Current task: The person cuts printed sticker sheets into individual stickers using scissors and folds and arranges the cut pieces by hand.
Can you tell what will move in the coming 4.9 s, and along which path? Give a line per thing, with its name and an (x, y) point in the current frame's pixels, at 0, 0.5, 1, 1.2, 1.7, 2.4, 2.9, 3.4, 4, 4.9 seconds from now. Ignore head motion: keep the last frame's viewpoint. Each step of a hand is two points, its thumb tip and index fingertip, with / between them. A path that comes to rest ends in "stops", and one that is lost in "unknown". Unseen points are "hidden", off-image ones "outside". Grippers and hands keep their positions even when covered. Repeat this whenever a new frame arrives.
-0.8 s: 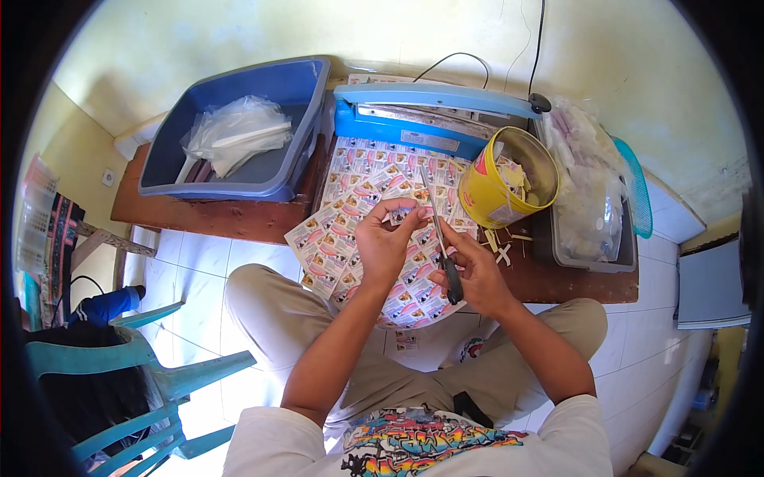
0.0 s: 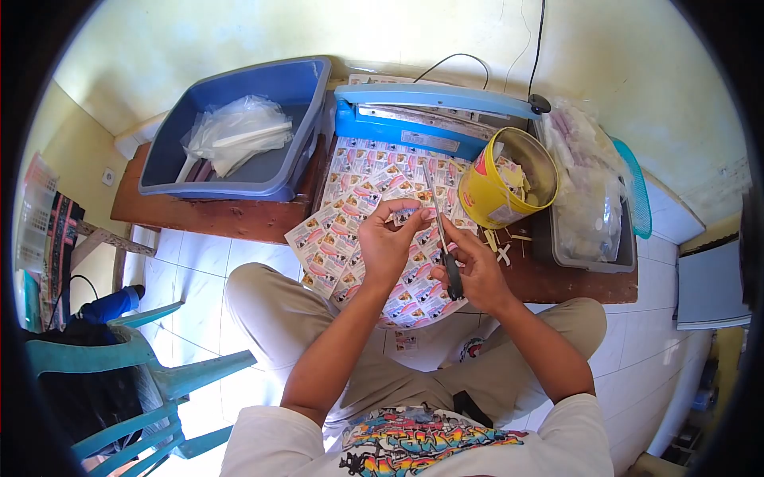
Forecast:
small cut sticker strip: (412, 216) (412, 214) (411, 215) (410, 214) (407, 197) (414, 199) (416, 202) (427, 212) (442, 220) (432, 220)
left hand: (422, 212)/(417, 203) (423, 211)/(417, 204) (424, 211)/(416, 205) (421, 210)/(415, 203) (413, 204)/(401, 184) (414, 208)/(409, 195) (416, 208)/(414, 197) (424, 215)/(425, 205) (434, 222)/(436, 211) (429, 219)/(429, 208)
right hand: (428, 276)/(441, 213) (427, 276)/(440, 214) (427, 278)/(439, 214) (427, 275)/(440, 214) (450, 271)/(451, 223) (455, 273)/(450, 231) (448, 277)/(449, 236) (448, 236)/(451, 217) (447, 225)/(449, 214) (451, 267)/(459, 234)

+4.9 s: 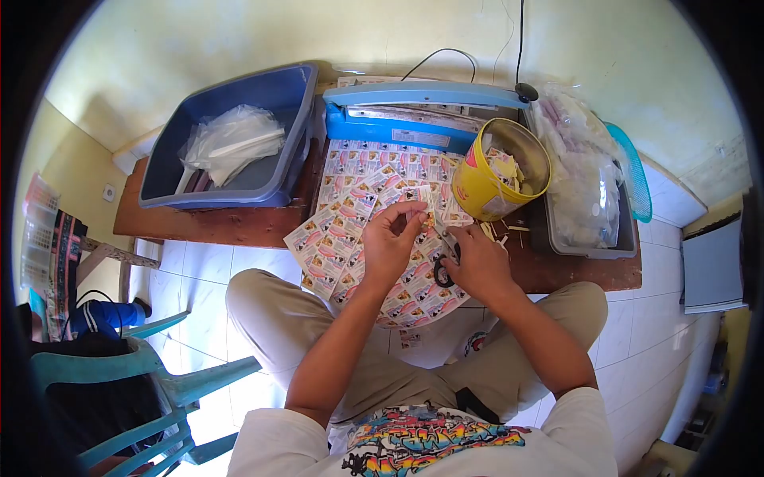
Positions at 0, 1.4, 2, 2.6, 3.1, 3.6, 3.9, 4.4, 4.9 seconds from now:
small cut sticker strip: (425, 217) (410, 206) stops
left hand: (422, 216)/(421, 205) (413, 205)/(410, 193) stops
right hand: (447, 263)/(454, 229) (432, 276)/(441, 217) (433, 283)/(440, 221) stops

